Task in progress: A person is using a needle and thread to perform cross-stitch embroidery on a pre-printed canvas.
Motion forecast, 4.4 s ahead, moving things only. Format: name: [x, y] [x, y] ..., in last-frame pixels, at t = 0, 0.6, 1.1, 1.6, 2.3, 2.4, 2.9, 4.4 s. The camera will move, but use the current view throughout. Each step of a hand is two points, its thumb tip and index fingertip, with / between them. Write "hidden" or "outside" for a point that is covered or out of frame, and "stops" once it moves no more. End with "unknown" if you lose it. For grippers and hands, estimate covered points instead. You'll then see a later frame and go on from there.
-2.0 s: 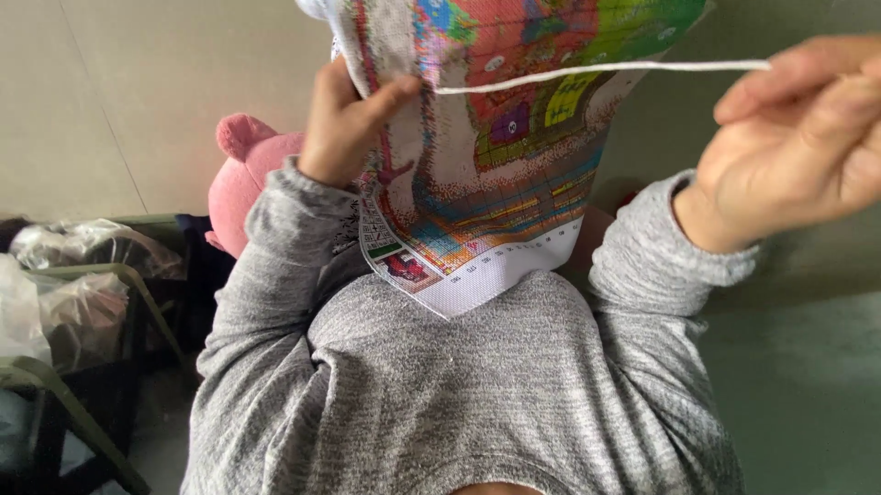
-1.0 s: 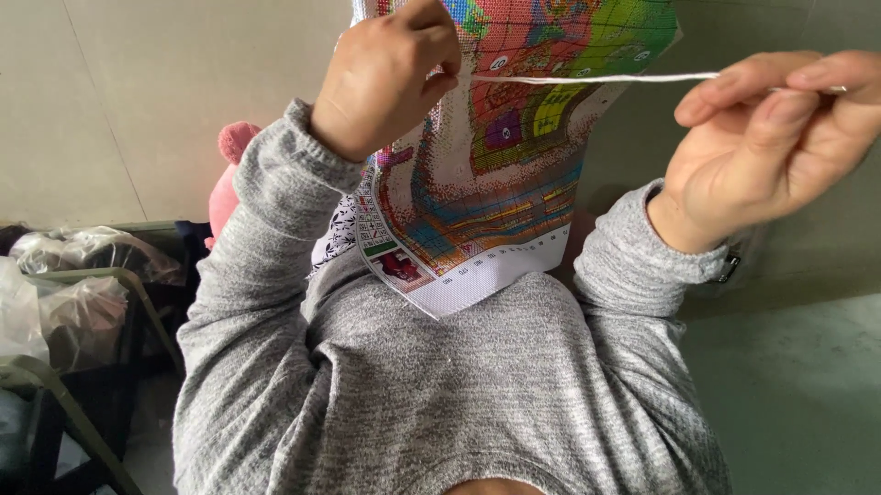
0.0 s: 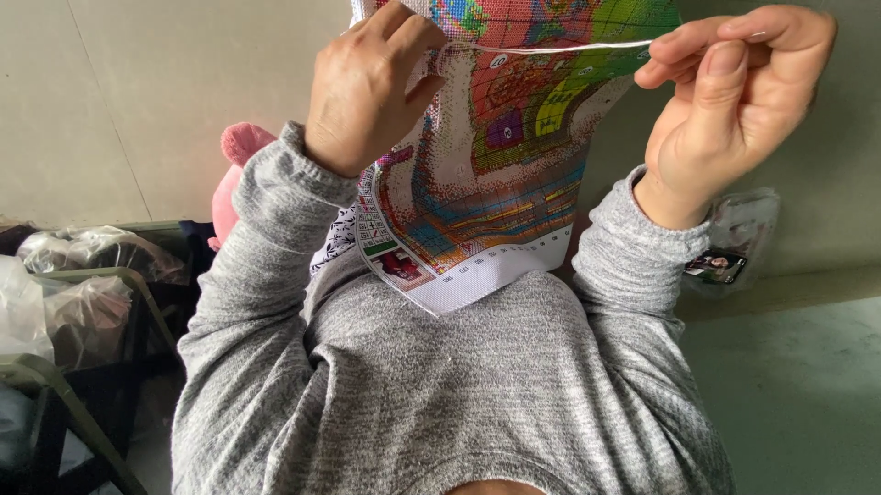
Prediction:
needle with white thread: [592, 47] [641, 40] [628, 44] [645, 59] [700, 12] [695, 11] [675, 18] [714, 80]
left hand: [434, 72]/[432, 46] [596, 40]/[607, 29] [587, 55]/[577, 59] [592, 52]/[585, 60] [633, 35]/[642, 12] [629, 22]/[639, 20] outside/[600, 2] outside
right hand: [733, 39]/[736, 33] [678, 26]/[662, 29] [655, 37]/[637, 44] [674, 54]/[657, 50] [774, 2]/[730, 2] [771, 7]/[728, 3] [760, 8]/[704, 5] [855, 102]/[843, 101]

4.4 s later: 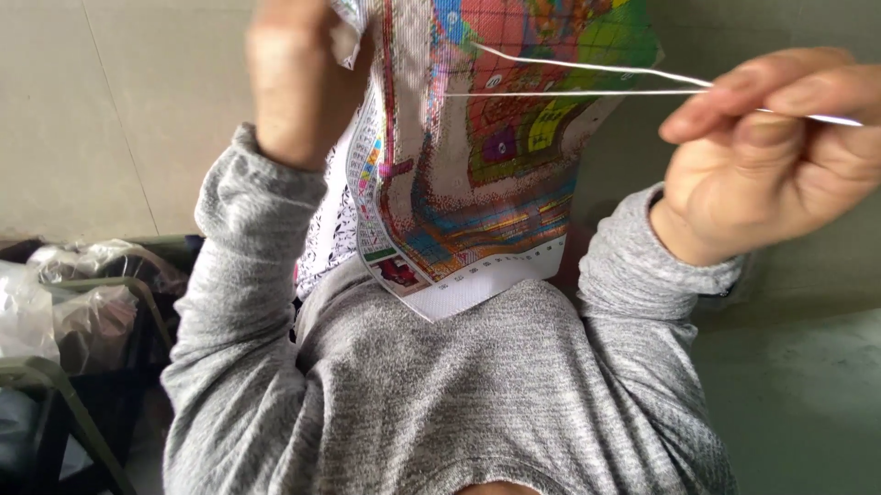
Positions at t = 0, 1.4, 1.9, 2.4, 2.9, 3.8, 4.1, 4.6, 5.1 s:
colorful printed cross-stitch canvas: [482, 144] [468, 165] [462, 165] [463, 164] [463, 169] [458, 170] [468, 166] stops
needle with white thread: [674, 85] [518, 204] [464, 131] [461, 134] [466, 138] [452, 135] [486, 142] [554, 215] [463, 133]
left hand: [362, 22]/[358, 10] [450, 136]/[444, 108] [451, 134]/[438, 102] [453, 135]/[440, 103] [456, 140]/[444, 109] [462, 138]/[449, 121] [455, 129]/[445, 117] stops
right hand: [791, 99]/[786, 101] [629, 249]/[626, 254] [478, 133]/[470, 126] [477, 142]/[466, 131] [478, 128]/[473, 132] [465, 138]/[458, 129] [511, 157]/[541, 144] [660, 286]/[661, 291] [480, 133]/[468, 127]

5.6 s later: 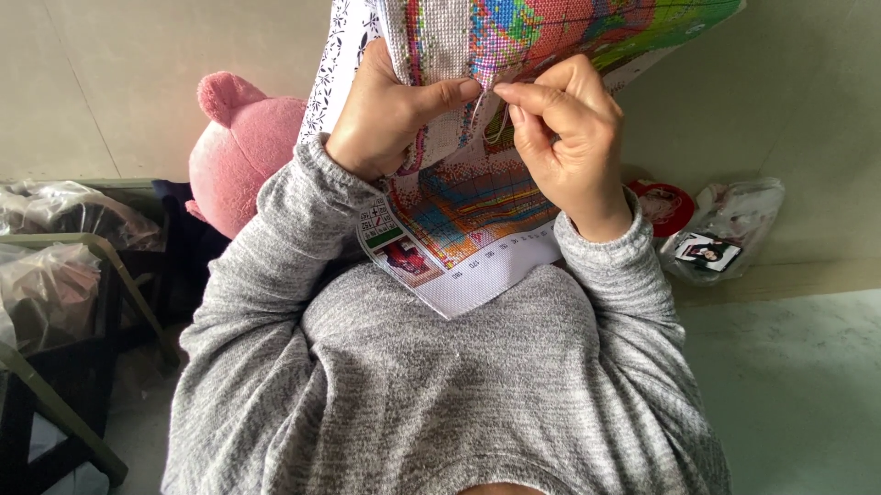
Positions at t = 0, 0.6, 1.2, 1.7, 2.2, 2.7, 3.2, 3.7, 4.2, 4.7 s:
needle with white thread: [493, 91] [500, 94] [500, 95] [481, 88] [673, 93] [524, 75] [517, 80] [504, 88] [503, 93] [519, 84]
right hand: [515, 97]/[500, 86] [519, 83]/[510, 86] [514, 82]/[511, 83] [495, 93]/[483, 92] [830, 211]/[819, 178] [523, 89]/[514, 77] [521, 104]/[508, 82] [525, 78]/[512, 83] [514, 83]/[517, 86] [536, 105]/[531, 121]

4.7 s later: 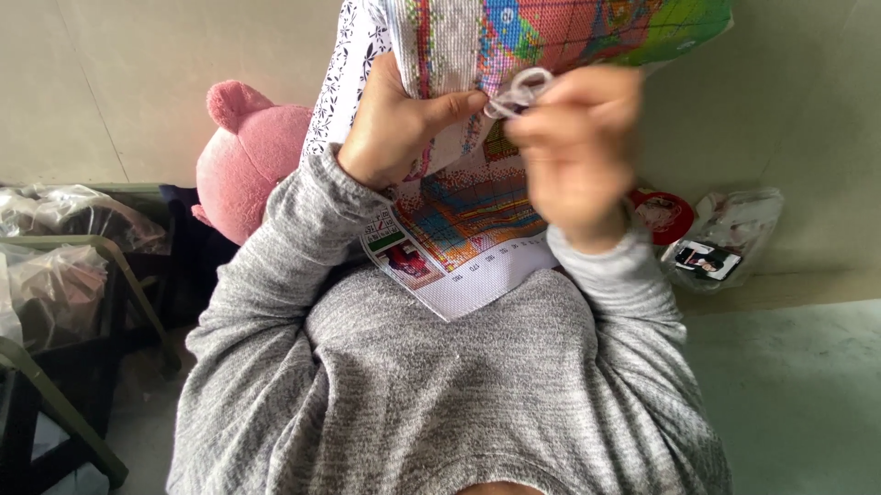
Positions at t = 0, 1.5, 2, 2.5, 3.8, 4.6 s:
needle with white thread: [518, 95] [497, 91] [500, 96] [500, 98] [565, 119] [644, 185]
left hand: [488, 98]/[479, 68] [488, 92]/[484, 70] [489, 95]/[482, 68] [490, 95]/[482, 69] [484, 89]/[479, 58] [470, 91]/[466, 58]
right hand: [534, 115]/[529, 130] [521, 110]/[507, 90] [522, 88]/[510, 91] [516, 90]/[511, 93] [655, 127]/[646, 129] [809, 274]/[803, 280]

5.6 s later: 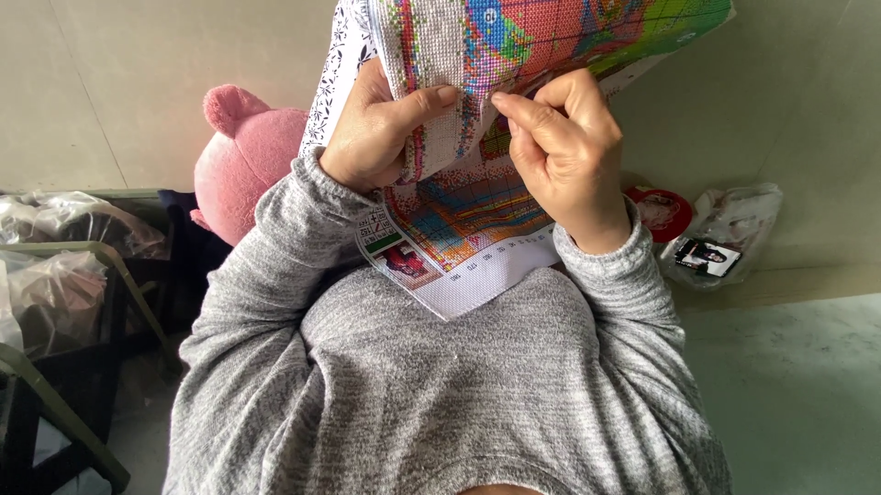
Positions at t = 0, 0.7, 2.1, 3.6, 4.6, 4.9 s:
needle with white thread: [491, 96] [494, 95] [491, 90] [485, 102] [580, 175] [661, 147]
right hand: [515, 108]/[500, 92] [512, 105]/[500, 96] [495, 69]/[494, 73] [515, 89]/[497, 81] [739, 279]/[703, 276] outside/[848, 244]

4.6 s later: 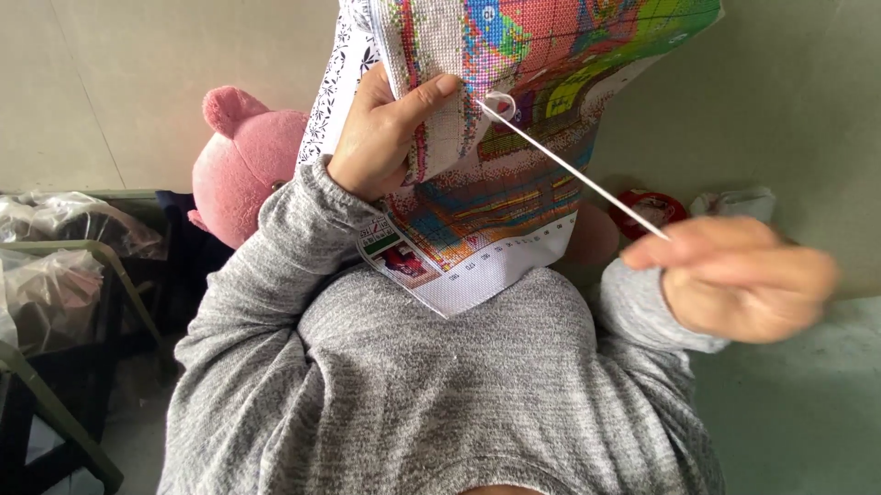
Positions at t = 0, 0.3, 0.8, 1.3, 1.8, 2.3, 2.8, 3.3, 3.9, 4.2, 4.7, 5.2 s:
needle with white thread: [578, 175] [657, 149] [495, 112] [487, 107] [487, 104] [486, 105] [488, 107] [478, 110] [649, 213] [543, 200] [485, 102] [483, 105]
left hand: [456, 78]/[467, 67] [452, 83]/[463, 68] [460, 115]/[461, 93] [463, 114]/[465, 93] [464, 114]/[466, 92] [471, 105]/[472, 80] [471, 105]/[473, 78] [475, 106]/[475, 88] [462, 98]/[460, 68] [463, 103]/[465, 78] stops
right hand: [733, 278]/[698, 273] outside/[839, 245] [500, 131]/[491, 119] [508, 117]/[496, 99] [516, 115]/[495, 102] [504, 98]/[497, 99] [503, 95]/[495, 100] [488, 108]/[490, 101] [698, 287]/[699, 253] [665, 308]/[642, 298] [507, 110]/[496, 96] [502, 116]/[492, 100]

